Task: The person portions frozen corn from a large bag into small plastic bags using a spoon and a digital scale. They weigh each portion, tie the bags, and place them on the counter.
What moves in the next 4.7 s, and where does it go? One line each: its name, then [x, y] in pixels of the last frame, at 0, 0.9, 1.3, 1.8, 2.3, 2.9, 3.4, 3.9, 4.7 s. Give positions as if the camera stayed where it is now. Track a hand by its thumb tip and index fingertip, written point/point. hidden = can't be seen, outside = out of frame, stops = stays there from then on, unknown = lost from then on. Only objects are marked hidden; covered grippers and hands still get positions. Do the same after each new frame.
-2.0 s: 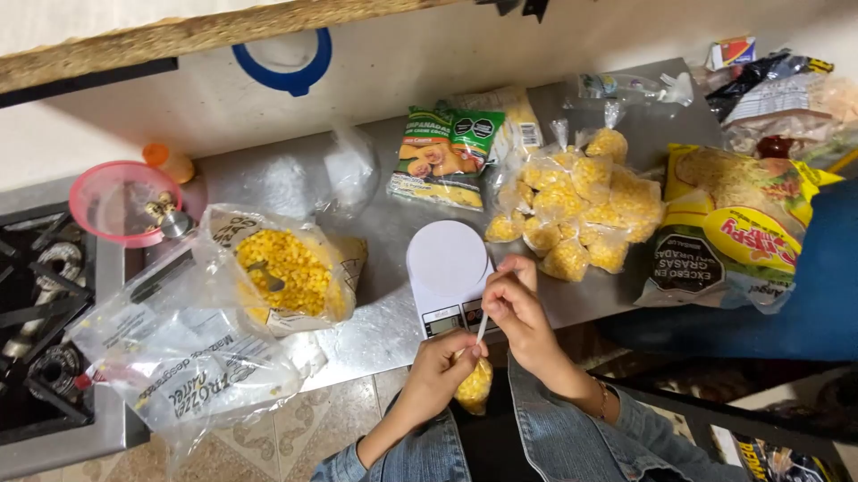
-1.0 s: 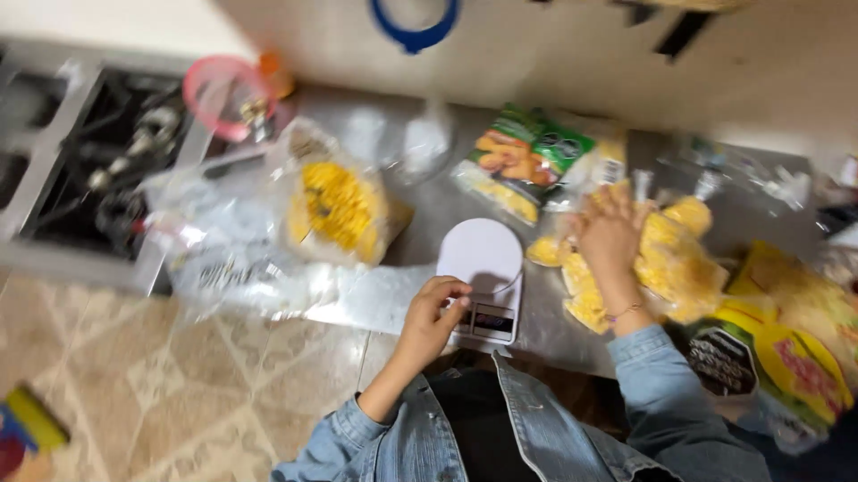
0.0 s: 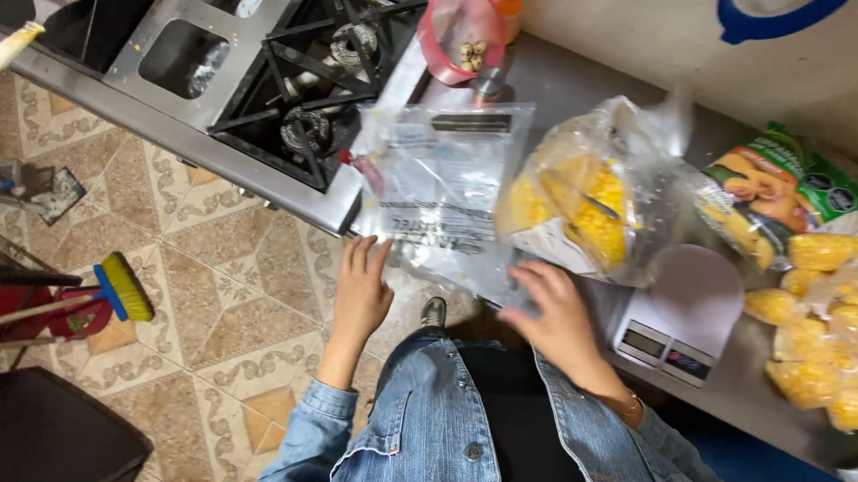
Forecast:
large empty printed plastic bag: [440, 194] [456, 206] [496, 264] [431, 200] [445, 284] [495, 359] [431, 337] [426, 219] [470, 217]
left hand: [381, 283]/[389, 241] [341, 255]/[331, 223] [391, 203]/[410, 201] [337, 241]/[349, 228] [311, 263]/[332, 234] [318, 293]/[337, 275] [291, 291]/[302, 299] [342, 104]/[347, 116] [395, 95]/[394, 90]
right hand: [502, 311]/[510, 271] [484, 153]/[463, 171] [475, 243]/[464, 194] [587, 303]/[611, 241] [558, 460]/[587, 449] outside [508, 479]/[517, 461] [566, 410]/[562, 403] [652, 132]/[705, 130]

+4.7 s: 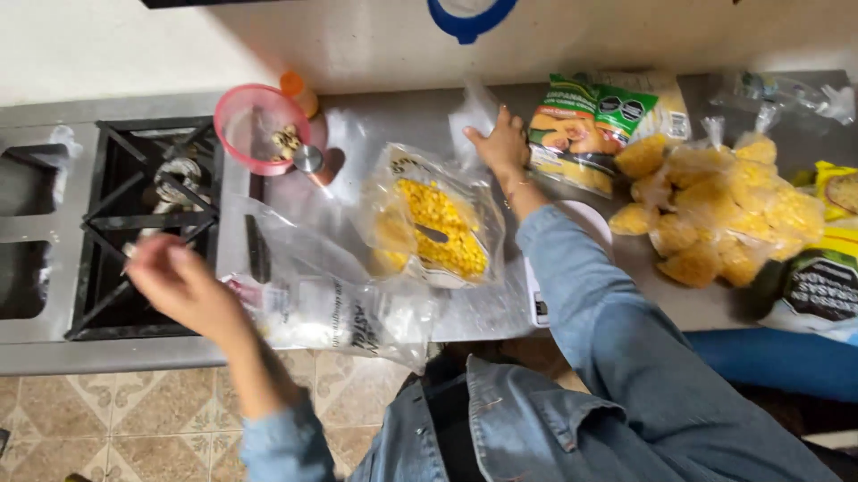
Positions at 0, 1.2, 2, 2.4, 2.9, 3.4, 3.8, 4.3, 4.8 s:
bundle of small clear plastic bags: [472, 123] [567, 314] [545, 309] [490, 153] [490, 172] stops
small open clear plastic bag: hidden hidden [650, 247] [679, 246] [612, 264] [555, 300] [541, 353] [498, 347] [519, 329]
left hand: [175, 250]/[172, 245] [594, 312]/[595, 301] [579, 308]/[573, 307] [516, 199]/[486, 169] [600, 270]/[595, 272] [551, 316]/[518, 285] [544, 360]/[540, 360] [501, 377]/[483, 346] [501, 339]/[503, 344]
right hand: [465, 128]/[505, 106] [614, 284]/[619, 249] [684, 209]/[680, 224] [752, 195]/[763, 198] [633, 248]/[635, 241] [575, 299]/[569, 296] [526, 347]/[544, 335] [515, 336]/[517, 315] [541, 317]/[564, 310]

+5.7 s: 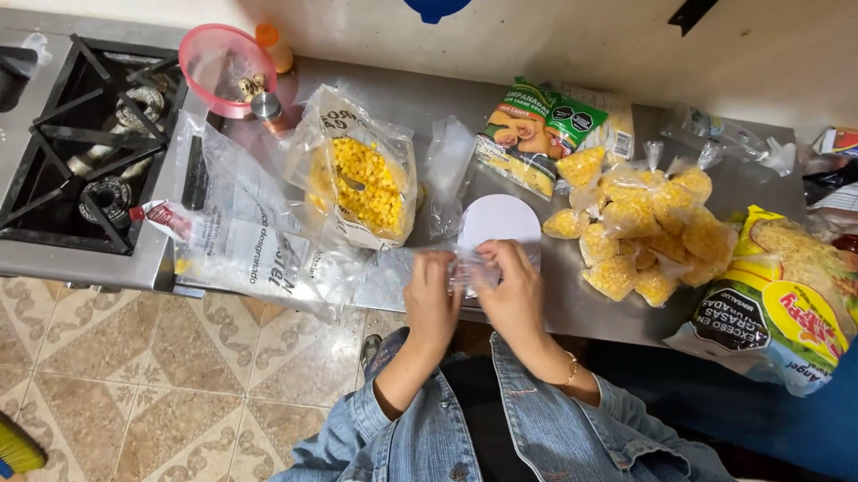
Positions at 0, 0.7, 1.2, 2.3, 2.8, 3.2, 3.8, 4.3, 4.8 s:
small open clear plastic bag: [465, 272] [355, 252] [318, 218] [380, 176] [351, 188] [350, 184] [345, 188] [350, 191] [354, 194]
metal spoon: [349, 182] [349, 182] [352, 155] [416, 197] [433, 180] [410, 172] [390, 174] [394, 179] [406, 163]
left hand: [458, 284]/[453, 263] [327, 245]/[340, 235] [298, 210]/[307, 202] [358, 171]/[361, 162] [318, 183]/[325, 184] [317, 177]/[323, 180] [322, 194]/[327, 188] [329, 197]/[334, 188] [335, 192]/[334, 191]
right hand: [474, 272]/[480, 252] [384, 209]/[378, 176] [361, 163]/[359, 154] [440, 188]/[440, 186] [479, 181]/[482, 178] [476, 166]/[482, 162] [420, 191]/[417, 189] [444, 178]/[437, 176] [477, 160]/[468, 159]

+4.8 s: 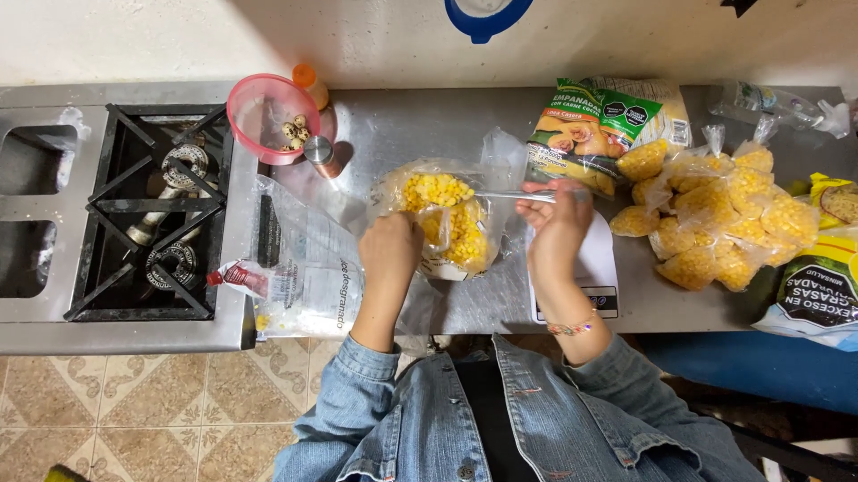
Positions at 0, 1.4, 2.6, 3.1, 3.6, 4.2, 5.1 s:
metal spoon: [493, 195] [476, 216] [457, 218] [475, 237] [496, 218] [523, 205] [479, 202]
right hand: [571, 184]/[560, 183] [524, 204]/[517, 201] [493, 223]/[483, 225] [528, 229]/[519, 226] [553, 213]/[543, 211] [598, 189]/[583, 194] [526, 193]/[519, 193]

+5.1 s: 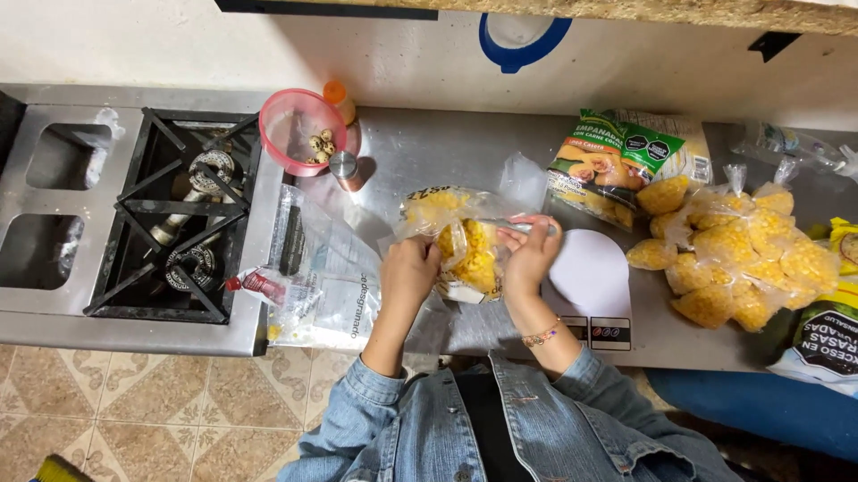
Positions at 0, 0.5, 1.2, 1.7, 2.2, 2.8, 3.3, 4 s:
small open clear plastic bag: [452, 242] [449, 240] [452, 238] [452, 242] [486, 244] [643, 321] [655, 287] [640, 264]
metal spoon: [499, 224] [519, 213] [469, 231] [507, 227] [490, 223] [473, 218] stops
left hand: [435, 249]/[437, 256] [436, 243]/[434, 238] [434, 235]/[436, 221] [426, 226]/[441, 221] [462, 218]/[486, 213] [647, 306]/[664, 299] [650, 277]/[659, 262] [632, 255]/[635, 239]
right hand: [549, 219]/[541, 218] [594, 209]/[582, 213] [500, 234]/[492, 232] [580, 222]/[566, 220] [552, 225]/[570, 196] [680, 308]/[674, 293] [686, 261]/[685, 258] [679, 239]/[677, 234]

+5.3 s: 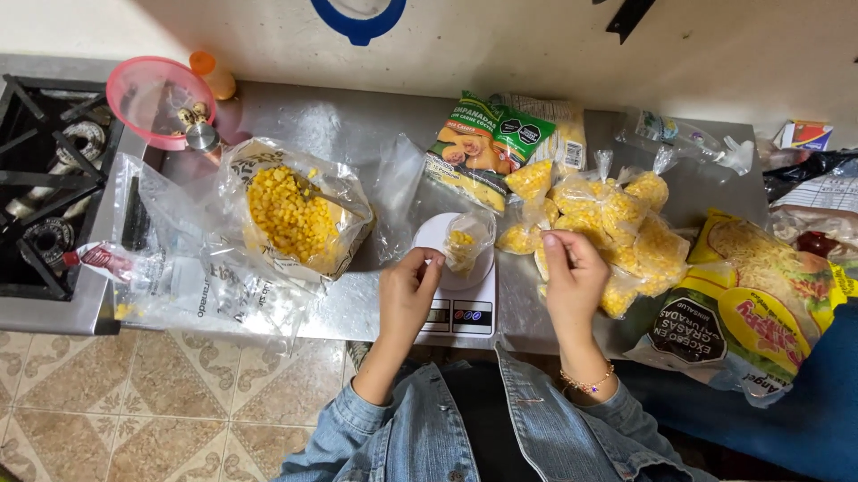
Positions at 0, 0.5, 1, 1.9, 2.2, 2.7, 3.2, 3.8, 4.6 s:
metal spoon: [326, 195] [326, 195] [326, 195] [322, 193] [310, 195] [307, 216] [328, 211] [349, 208] [388, 211]
large open bag of corn: [295, 212] [295, 212] [295, 212] [299, 209] [292, 204] [283, 208] [285, 212] [291, 206] [270, 206]
left hand: [438, 260]/[442, 262] [416, 270]/[418, 276] [356, 256]/[358, 267] [306, 265]/[304, 257] [294, 265]/[296, 263] [291, 263]/[291, 263] [294, 262]/[297, 259] [311, 269]/[314, 262] [288, 251]/[299, 258]
right hand: [551, 236]/[545, 232] [537, 242]/[531, 241] [425, 275]/[413, 273] [356, 206]/[359, 206] [321, 204]/[326, 195] [319, 218]/[321, 210] [374, 212]/[357, 210] [403, 211]/[386, 208] [474, 221]/[460, 218]

